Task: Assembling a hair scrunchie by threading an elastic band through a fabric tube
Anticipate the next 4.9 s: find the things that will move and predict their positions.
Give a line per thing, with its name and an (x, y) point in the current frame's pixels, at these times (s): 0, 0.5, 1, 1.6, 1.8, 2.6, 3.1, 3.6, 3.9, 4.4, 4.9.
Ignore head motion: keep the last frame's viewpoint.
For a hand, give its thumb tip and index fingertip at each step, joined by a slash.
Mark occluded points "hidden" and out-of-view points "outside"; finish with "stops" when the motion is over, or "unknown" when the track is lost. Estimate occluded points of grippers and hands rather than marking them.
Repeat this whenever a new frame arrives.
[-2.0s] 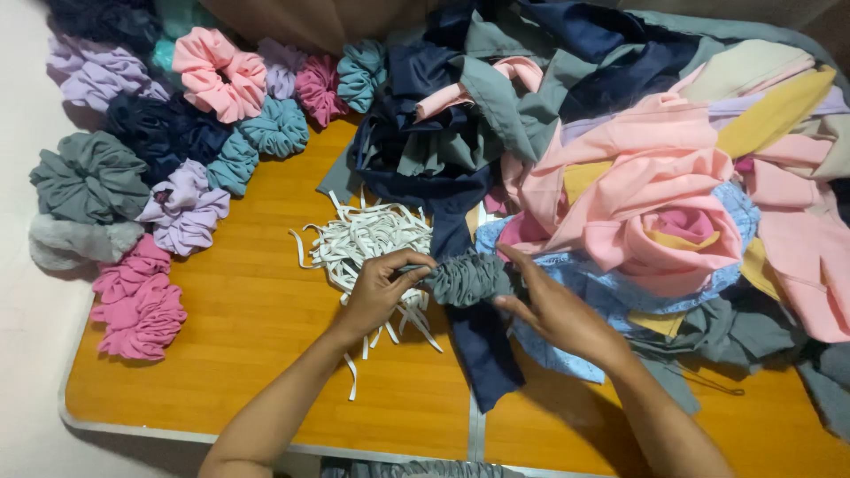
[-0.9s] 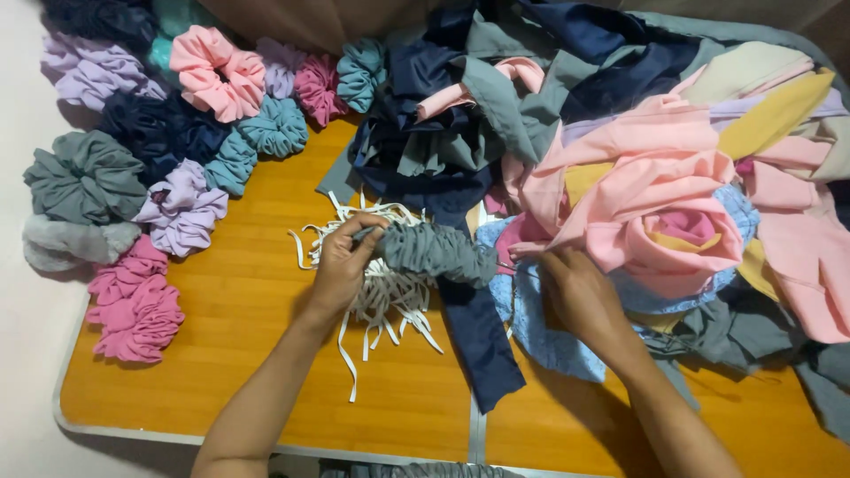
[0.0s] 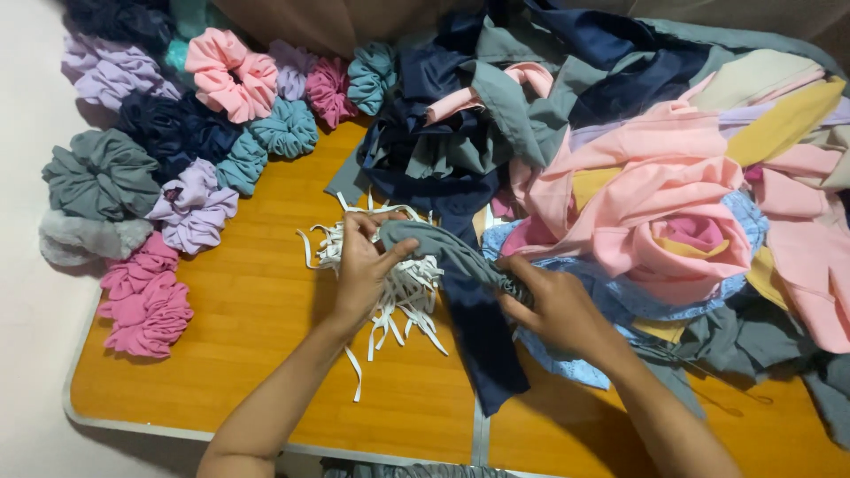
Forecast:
grey-green fabric tube: (449, 252) (475, 283) (489, 309) (497, 312) (499, 324) (492, 288) (492, 271) (495, 264) (512, 262) (495, 283) (507, 284)
left hand: (415, 238)/(371, 230) (463, 269)/(448, 258) (466, 296)/(465, 295) (469, 310)/(457, 310) (465, 316)/(459, 314) (474, 285)/(462, 271) (470, 270)/(462, 264) (475, 273)/(457, 246) (462, 263)/(449, 258) (480, 260)/(471, 253) (490, 274)/(480, 273)
right hand: (501, 299)/(497, 269) (488, 286)/(480, 230) (481, 294)/(492, 290) (498, 291)/(496, 285) (489, 307)/(486, 286) (499, 273)/(497, 268) (509, 278)/(515, 265) (524, 269)/(525, 263) (541, 266)/(541, 259) (501, 298)/(493, 251) (521, 260)/(520, 255)

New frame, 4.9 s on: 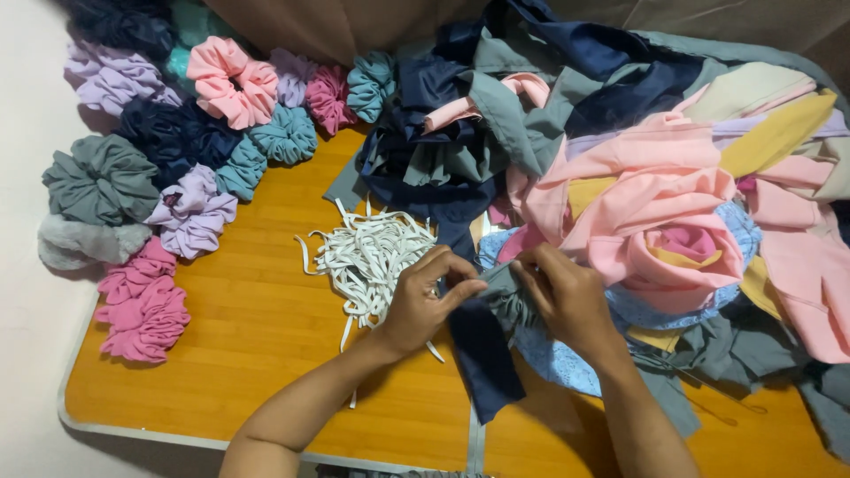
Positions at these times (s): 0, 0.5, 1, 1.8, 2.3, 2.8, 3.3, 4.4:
grey-green fabric tube: (505, 292) (497, 285) (500, 281) (490, 294) (503, 308) (510, 309) (507, 299) (520, 273)
left hand: (488, 283)/(478, 281) (484, 279)/(466, 281) (481, 279)/(470, 272) (472, 281)/(459, 267) (497, 309)/(476, 296) (480, 309)/(467, 299) (476, 296)/(461, 283) (445, 257)/(455, 248)
right hand: (519, 269)/(517, 264) (513, 271)/(522, 266) (526, 269)/(533, 265) (502, 287)/(511, 270) (511, 283)/(512, 286) (515, 283)/(507, 275) (507, 309)/(528, 304) (551, 293)/(559, 289)

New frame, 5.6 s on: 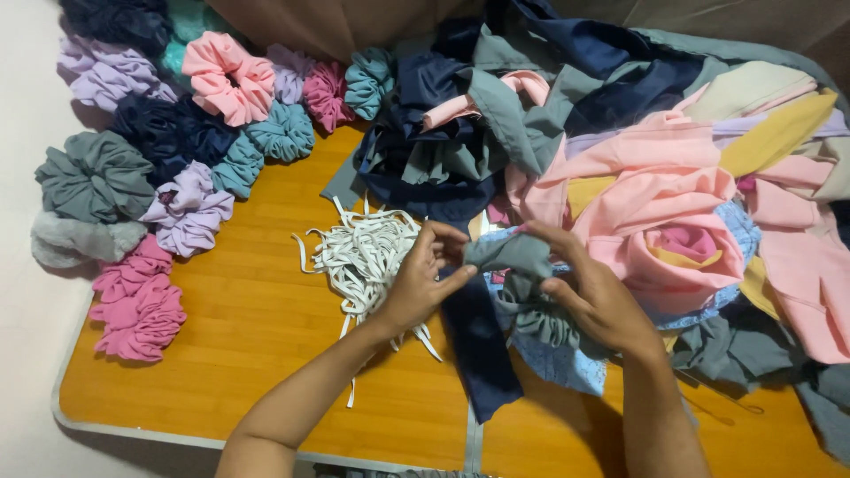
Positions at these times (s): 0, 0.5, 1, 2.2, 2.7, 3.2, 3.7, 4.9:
grey-green fabric tube: (525, 279) (512, 302) (519, 277) (545, 275) (537, 295) (525, 257) (518, 259) (527, 310)
left hand: (475, 268)/(464, 233) (489, 286)/(480, 263) (470, 273)/(454, 256) (412, 226)/(406, 191) (477, 286)/(487, 256) (440, 228)/(430, 215) (429, 221)/(417, 224) (510, 340)/(518, 249)
right hand: (533, 276)/(525, 218) (515, 298)/(497, 253) (546, 287)/(537, 262) (569, 286)/(568, 263) (546, 290)/(540, 264) (555, 287)/(555, 266) (549, 288)/(546, 265) (524, 302)/(522, 277)

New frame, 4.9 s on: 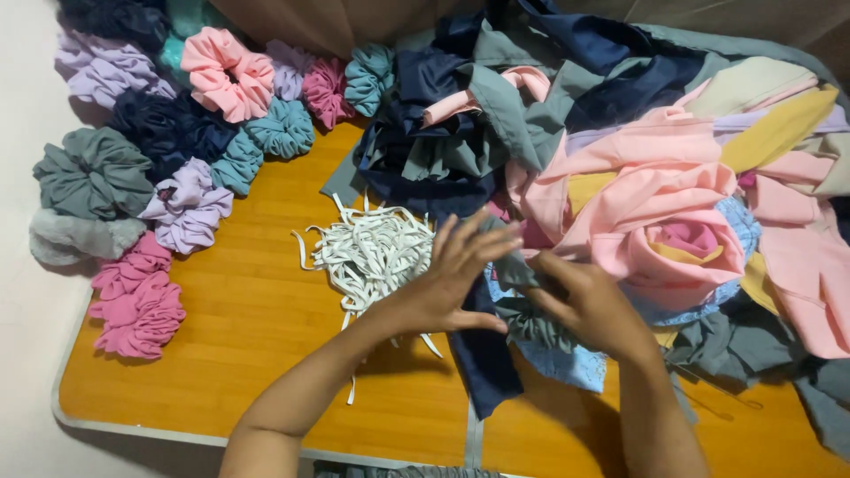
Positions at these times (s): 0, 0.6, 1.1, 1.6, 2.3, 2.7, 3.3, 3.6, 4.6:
grey-green fabric tube: (529, 305) (484, 254) (495, 279) (427, 207) (428, 212) (359, 226) (392, 223) (352, 229) (341, 232)
left hand: (512, 334)/(520, 243) (417, 235)/(394, 168) (465, 256)/(473, 245) (300, 154)/(311, 144) (392, 220)/(421, 201) (447, 276)/(472, 205) (332, 227)/(352, 194) (472, 298)/(492, 264) (409, 243)/(407, 248)
right hand: (526, 298)/(524, 272) (563, 325)/(541, 285) (519, 337)/(526, 226) (561, 324)/(551, 279) (558, 311)/(551, 272) (541, 303)/(529, 267) (565, 302)/(557, 271) (525, 297)/(507, 276) (555, 292)/(547, 281)

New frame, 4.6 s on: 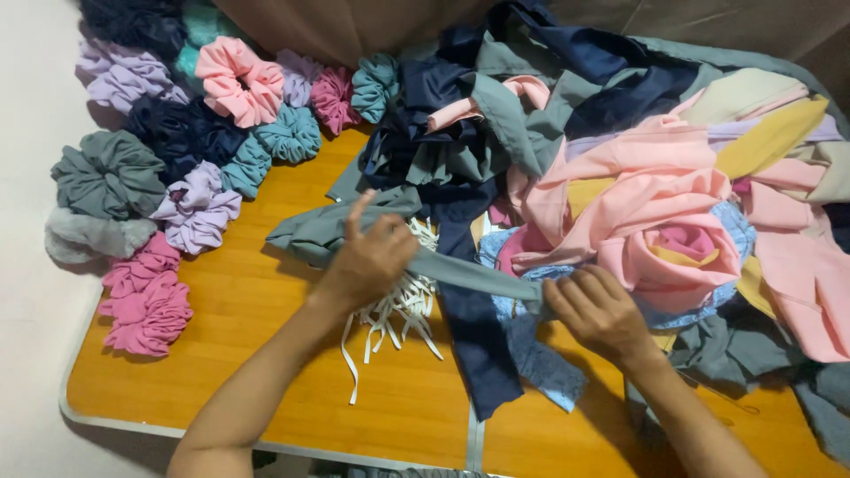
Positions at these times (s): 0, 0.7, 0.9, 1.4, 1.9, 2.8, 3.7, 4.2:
grey-green fabric tube: (345, 232) (348, 233) (349, 233) (343, 230) (355, 236) (348, 237) (377, 250) (376, 255)
navy satin fabric strip: (475, 335) (475, 335) (475, 335) (475, 335) (475, 335) (475, 335) (468, 322) (513, 258)
left hand: (411, 245)/(409, 250) (454, 287)/(457, 283) (467, 304)/(466, 299) (410, 268)/(413, 277) (496, 340)/(515, 276) (436, 288)/(467, 262) (405, 218)/(406, 205) (399, 224)/(405, 212)
right hand: (552, 293)/(545, 282) (529, 313)/(514, 309) (488, 347)/(499, 295) (524, 311)/(515, 290) (512, 305)/(515, 299) (530, 292)/(521, 281) (470, 333)/(487, 319) (526, 247)/(528, 227)

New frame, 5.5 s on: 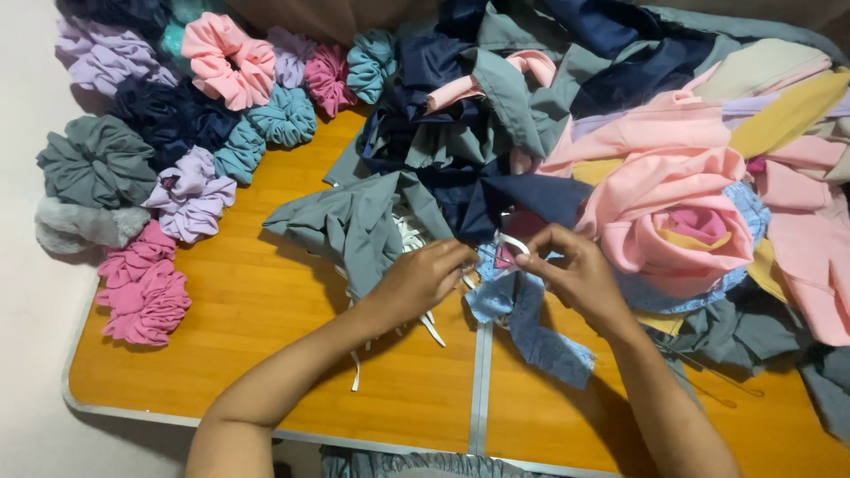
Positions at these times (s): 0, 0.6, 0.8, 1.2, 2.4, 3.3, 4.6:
navy satin fabric strip: (525, 202) (528, 234) (530, 229) (506, 209) stops
white elastic strip: (513, 243) (504, 236) (487, 240) (505, 235) (456, 235) (481, 243) (485, 249)
thin wire threading tool: (680, 356) (680, 356) (680, 356) (680, 356) (640, 340) (641, 348) (612, 328)
left hand: (459, 272)/(475, 261) (469, 261)/(478, 260) (473, 251)/(480, 249) (469, 238)/(479, 217) (484, 237)/(495, 231) (467, 220)/(470, 204) (485, 251)/(484, 240)
right hand: (519, 254)/(526, 251) (518, 279)/(508, 236) (509, 285)/(494, 249) (527, 286)/(517, 254) (508, 253)/(506, 248) (573, 227)/(573, 217) (503, 250)/(502, 236)

